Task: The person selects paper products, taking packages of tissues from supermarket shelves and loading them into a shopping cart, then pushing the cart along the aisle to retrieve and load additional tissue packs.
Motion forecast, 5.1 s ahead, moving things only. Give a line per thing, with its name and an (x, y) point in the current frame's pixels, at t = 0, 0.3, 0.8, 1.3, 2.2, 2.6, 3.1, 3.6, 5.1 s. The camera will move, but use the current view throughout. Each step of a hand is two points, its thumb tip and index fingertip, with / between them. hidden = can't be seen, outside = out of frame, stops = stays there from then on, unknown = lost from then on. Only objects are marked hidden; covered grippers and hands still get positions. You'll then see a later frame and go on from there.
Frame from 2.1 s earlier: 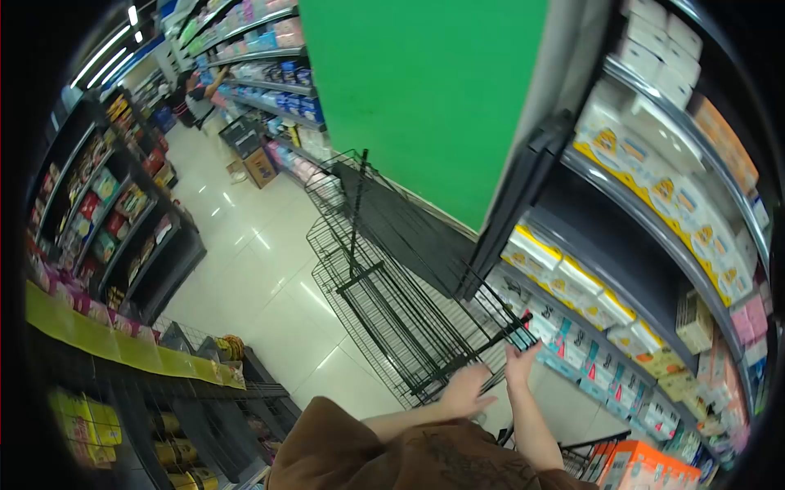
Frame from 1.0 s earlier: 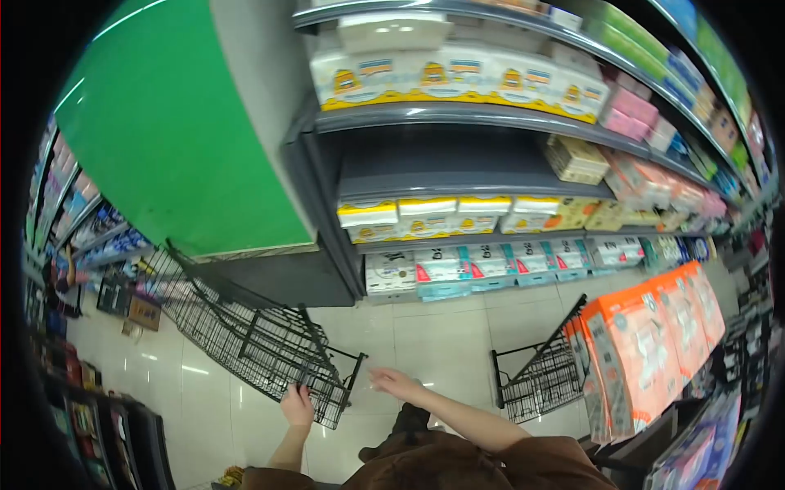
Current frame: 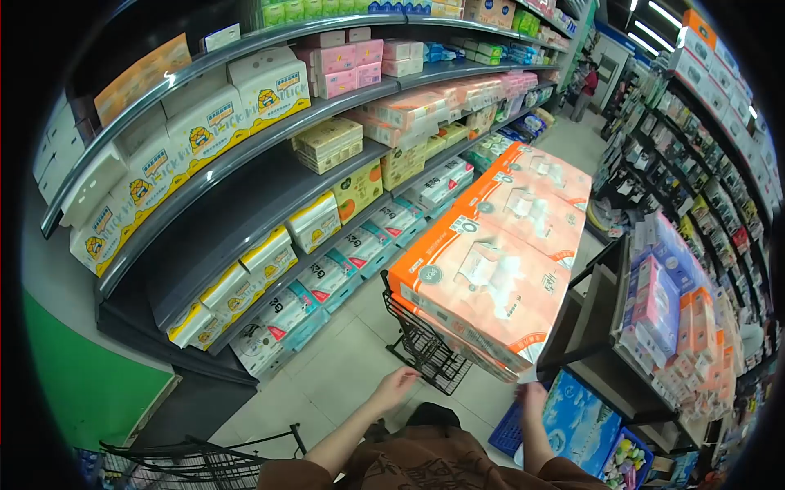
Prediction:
large orange tissue pack: (478, 290) (484, 287) (488, 290) (480, 329) (227, 373) (183, 294) (186, 285) (182, 283) (168, 286)
left hand: (413, 378)/(417, 375) (456, 352)/(461, 350) (490, 334)/(489, 344) (443, 376)/(439, 375) (210, 451)/(223, 435) (183, 396)/(188, 385) (209, 393)/(213, 389) (224, 424)/(228, 419) (389, 357)/(392, 355)
right hand: (531, 380)/(522, 386) (561, 327)/(552, 346) (554, 324)/(552, 348) (583, 327)/(571, 324) (256, 373)/(249, 346) (193, 271)/(194, 275) (182, 250)/(184, 240) (186, 277)/(196, 276) (560, 270)/(565, 277)

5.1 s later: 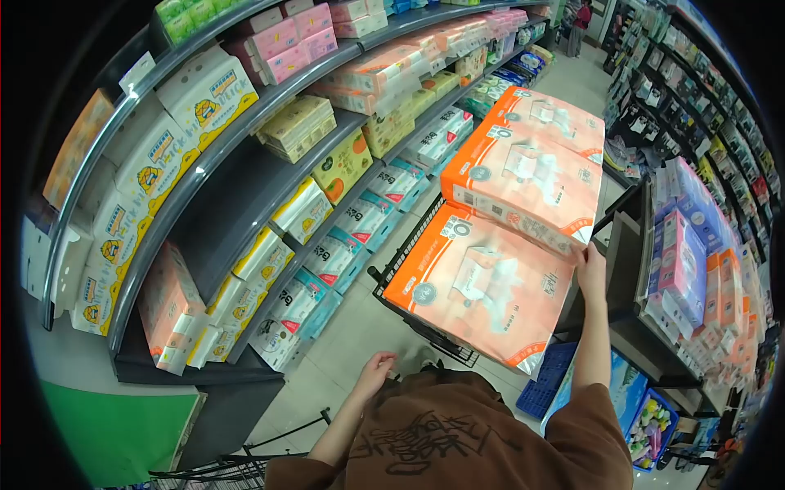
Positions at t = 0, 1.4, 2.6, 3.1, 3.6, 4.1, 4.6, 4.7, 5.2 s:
large orange tissue pack: (525, 181) (507, 276) (220, 322) (160, 331) (165, 318) (163, 329) (160, 322) stops
left hand: (390, 360)/(394, 356) (422, 327)/(425, 311) (220, 412)/(215, 393) (148, 379)/(142, 383) (146, 357)/(152, 368) (147, 351)/(155, 347) (163, 316)/(166, 313) (163, 308)/(167, 305) (285, 334)/(285, 335)
right hand: (577, 248)/(582, 254) (606, 294)/(597, 297) (257, 315)/(260, 291) (177, 331)/(169, 304) (235, 346)/(226, 331) (305, 364)/(300, 355) (311, 371)/(309, 363) (315, 370)/(312, 362) (461, 294)/(461, 281)

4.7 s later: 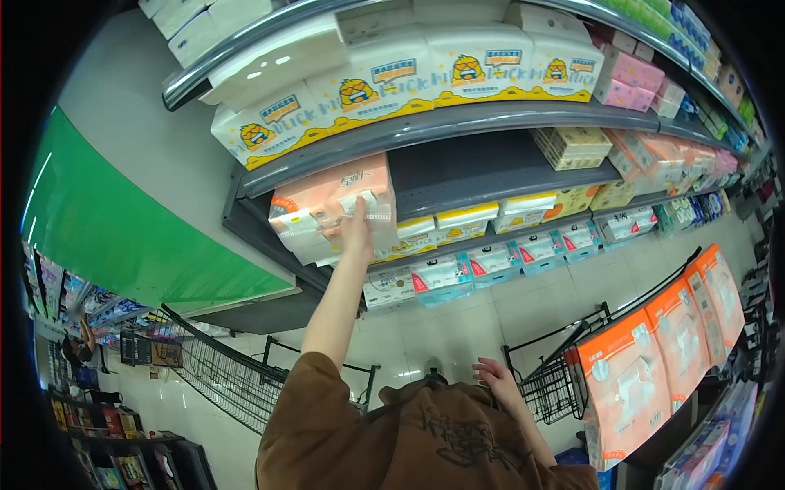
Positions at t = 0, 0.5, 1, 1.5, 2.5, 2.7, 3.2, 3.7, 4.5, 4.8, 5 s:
large orange tissue pack: (623, 386) (623, 386) (625, 385) (653, 375) (444, 181) stops
large orange tissue pack: (678, 337) (678, 337) (678, 337) (678, 337) (678, 337) (678, 337) (678, 337) (673, 342) (661, 370) (637, 371) (607, 317)
left hand: (361, 201)/(361, 198) (475, 321)/(471, 320) (562, 388)/(559, 385) (541, 381)/(538, 378) (397, 351)/(398, 353) (400, 338)/(401, 340) (414, 352)/(411, 355) (463, 371)/(459, 371) (502, 368)/(496, 368) (479, 377)/(473, 376) (463, 369)/(456, 367)
right hand: (482, 372)/(479, 361) (646, 398)/(650, 389) (657, 428)/(648, 418) (685, 444)/(681, 430) (449, 181)/(439, 195) (468, 233)/(461, 240) (554, 351)/(548, 341) (685, 403)/(688, 408) (677, 426)/(674, 417) (657, 447)/(656, 432) (657, 396)/(650, 378)

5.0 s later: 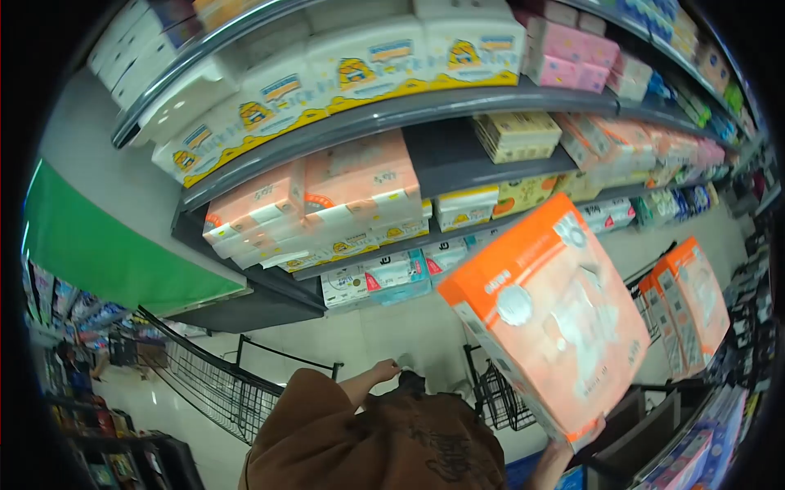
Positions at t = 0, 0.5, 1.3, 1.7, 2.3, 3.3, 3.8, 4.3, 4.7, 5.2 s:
black wire shopping cart: (509, 392) (509, 392) (509, 392) (509, 392) (635, 371) (672, 347) (661, 300) (643, 270) (629, 292) (639, 283)
large orange tissue pack: (549, 321) (420, 209) (367, 171) stops
left hand: (400, 369)/(395, 367) (342, 384)/(340, 382) (345, 386)/(345, 391) (377, 343)/(375, 344) (528, 352)/(531, 330) (574, 313)/(580, 298) (580, 307)/(585, 292) (571, 296)/(587, 282) (501, 148)/(496, 142) (484, 95)/(471, 96)
right hand: (601, 417)/(595, 394) (409, 286)/(404, 273) (371, 313)/(373, 305) (519, 414)/(525, 407) (572, 397)/(588, 396) (614, 368)/(628, 360) (610, 363)/(625, 358) stops

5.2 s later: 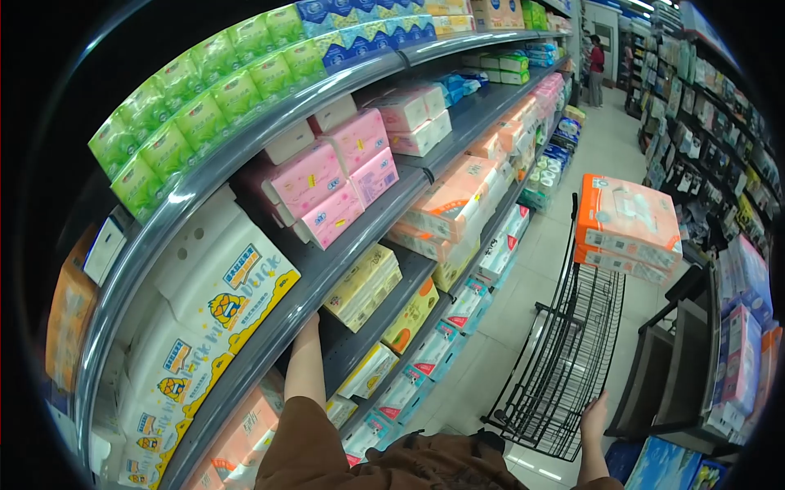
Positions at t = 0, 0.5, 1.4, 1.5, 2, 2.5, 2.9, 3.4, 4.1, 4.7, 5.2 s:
black wire shopping cart: (567, 349) (569, 352) (565, 381) (565, 379) (565, 358) (562, 365) (577, 352) (573, 365) (566, 367) (557, 365) (563, 371)
small yellow tissue pack: hidden (330, 300) (594, 346) (587, 369) stops
small yellow tissue pack: (361, 282) (361, 282) (361, 282) (361, 282) (361, 282) (358, 298) (497, 393) (595, 354) (595, 339) stops
left hand: (300, 273)/(293, 278) (309, 305)/(313, 302) (573, 356)/(561, 321) (563, 357)/(555, 324) (323, 312)/(313, 318) (339, 325)/(343, 321) (450, 407)/(458, 389) (565, 389)/(571, 353) (549, 376)/(547, 349) (300, 282)/(293, 277) (305, 282)/(313, 285)

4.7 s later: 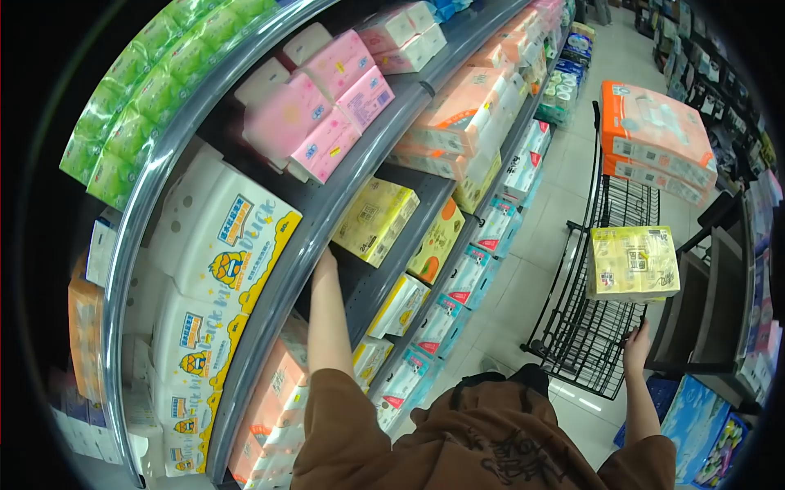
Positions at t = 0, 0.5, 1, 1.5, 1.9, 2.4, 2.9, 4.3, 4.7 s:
black wire shopping cart: (595, 288) (601, 296) (600, 292) (608, 276) (600, 281) stops
small yellow tissue pack: hidden (340, 215) (347, 233) (563, 357) (606, 358) (601, 331) stops
small yellow tissue pack: (375, 220) (375, 220) (375, 220) (375, 220) (375, 220) (375, 220) (380, 221) (368, 188) (370, 193)
left hand: (310, 225)/(303, 222) (319, 225)/(328, 227) (341, 255)/(347, 252) (529, 392)/(526, 363) (582, 377)/(569, 348) (482, 305)/(475, 292) (367, 235)/(362, 244) (333, 205)/(346, 208) (342, 205)/(358, 206)
right hand: (637, 328)/(643, 316) (636, 330)/(641, 319) (635, 330)/(641, 318) (632, 325)/(641, 318) (667, 358)/(646, 356) (636, 343)/(650, 328) (628, 337)/(645, 318) (547, 336)/(546, 320) (549, 339)/(548, 326)

